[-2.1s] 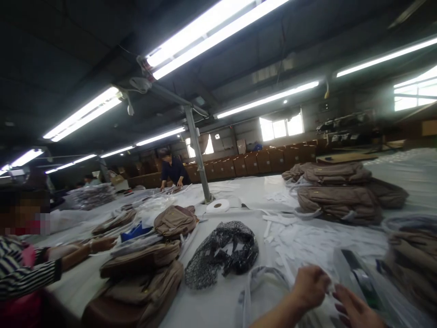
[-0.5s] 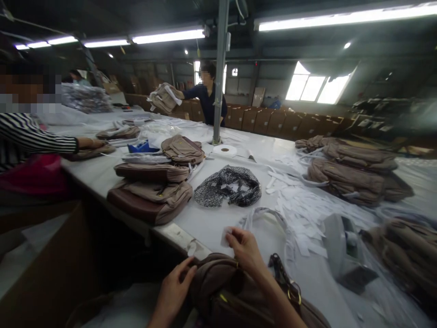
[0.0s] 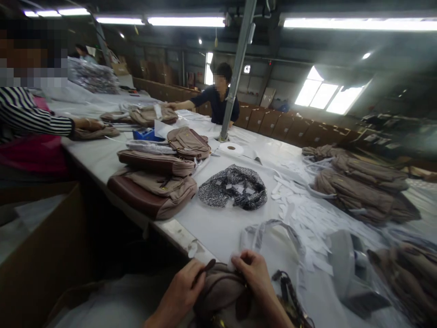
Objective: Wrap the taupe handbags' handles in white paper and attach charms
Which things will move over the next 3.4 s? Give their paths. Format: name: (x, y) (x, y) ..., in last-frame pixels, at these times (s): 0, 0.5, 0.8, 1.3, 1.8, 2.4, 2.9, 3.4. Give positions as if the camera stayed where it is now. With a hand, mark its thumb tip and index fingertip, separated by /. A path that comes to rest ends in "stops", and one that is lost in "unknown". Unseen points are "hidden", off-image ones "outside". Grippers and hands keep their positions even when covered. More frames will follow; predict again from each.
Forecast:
taupe handbag with wrapped handles: (229, 299) (232, 287) (231, 287) (228, 295) stops
white paper strip: (234, 262) (221, 241) (217, 241) (212, 247) (205, 252) (205, 252) (206, 254) (211, 253)
left hand: (206, 272)/(210, 273) (213, 260)/(216, 260) (213, 262)/(217, 263) (210, 262)/(207, 252) (204, 256)/(204, 260) (207, 261)/(207, 263) (208, 264)/(210, 258) (209, 263)/(210, 259)
right hand: (234, 256)/(238, 263) (224, 232)/(229, 241) (220, 233)/(224, 241) (213, 253)/(210, 249) (212, 246)/(212, 239) (209, 255)/(210, 264) (212, 259)/(211, 265) (216, 257)/(217, 261)

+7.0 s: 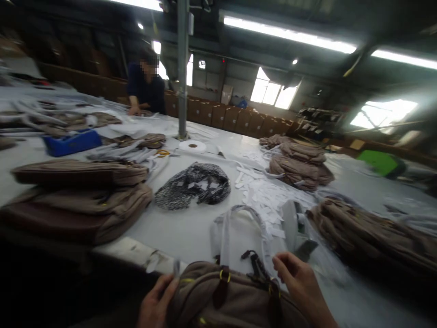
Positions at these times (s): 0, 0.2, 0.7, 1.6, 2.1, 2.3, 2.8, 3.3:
taupe handbag with wrapped handles: hidden (201, 308) (192, 315) (192, 314) (199, 303) (216, 303) stops
white paper strip: hidden (172, 271) (174, 269) (176, 271) (169, 279) (169, 278) hidden hidden
right hand: (272, 261)/(271, 267) (199, 287)/(199, 294) (176, 276)/(178, 283) (178, 278)/(181, 287) (192, 257)/(185, 257) (184, 279)/(176, 270) (174, 283)/(172, 288) (177, 283)/(173, 288)

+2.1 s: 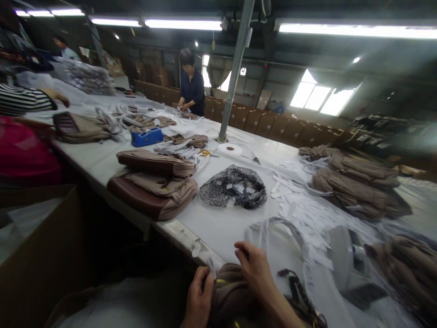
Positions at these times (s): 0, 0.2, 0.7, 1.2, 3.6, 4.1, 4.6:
taupe handbag with wrapped handles: (239, 301) (258, 308) (258, 311) (261, 311) hidden hidden (250, 303)
white paper strip: (212, 267) (212, 266) hidden hidden (209, 248) stops
right hand: (235, 255)/(229, 252) (228, 272)/(220, 262) (220, 272)/(218, 276) (222, 273)/(219, 276) (230, 292)/(229, 283) (312, 261)/(308, 262) (312, 252)/(307, 256)

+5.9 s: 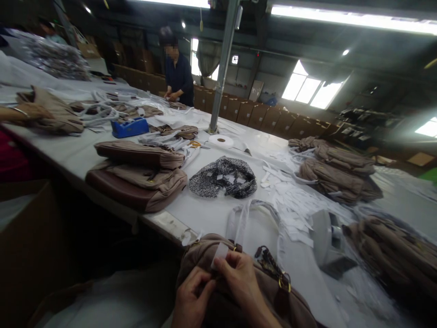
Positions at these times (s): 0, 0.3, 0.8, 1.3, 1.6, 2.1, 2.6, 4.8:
white paper strip: (220, 255) (215, 265) (203, 270) (204, 269) (207, 268) (209, 269) (210, 264) hidden
left hand: (215, 279)/(213, 289) (215, 281)/(213, 279) (207, 275)/(207, 275) (210, 277)/(207, 275) stops
right hand: (218, 259)/(217, 270) (217, 274)/(212, 275) (218, 281)/(213, 265) (213, 271)/(209, 277) (216, 267)/(210, 272) (215, 271)/(208, 277) (215, 268)/(209, 275) (347, 249)/(342, 253)

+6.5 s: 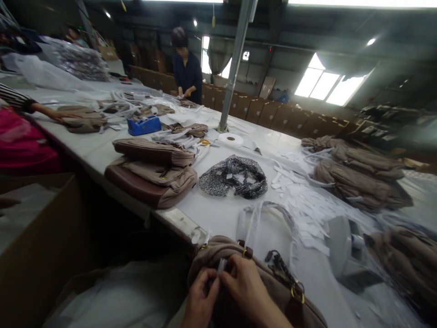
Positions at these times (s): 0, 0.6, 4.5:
taupe handbag with wrapped handles: (249, 287) (251, 287) (304, 286)
left hand: (220, 278)/(220, 280) (220, 279)/(223, 273) outside
right hand: (226, 274)/(226, 279) (225, 272)/(225, 283) outside

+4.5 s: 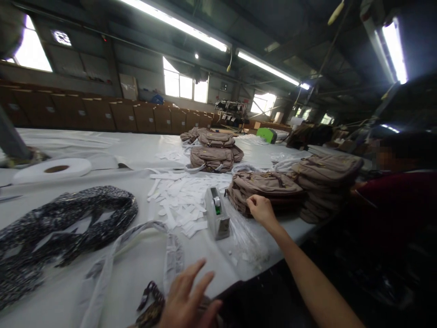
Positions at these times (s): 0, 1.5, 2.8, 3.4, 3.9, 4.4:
taupe handbag with wrapped handles: (154, 317) outside outside outside outside outside
dark patterned charm with gold ring: (150, 299) (150, 299) outside outside outside outside
left hand: (233, 298)/(235, 270) (233, 300)/(237, 289) (160, 321)/outside outside outside outside
right hand: (248, 202)/(246, 206) (226, 311)/(223, 325) outside outside outside outside

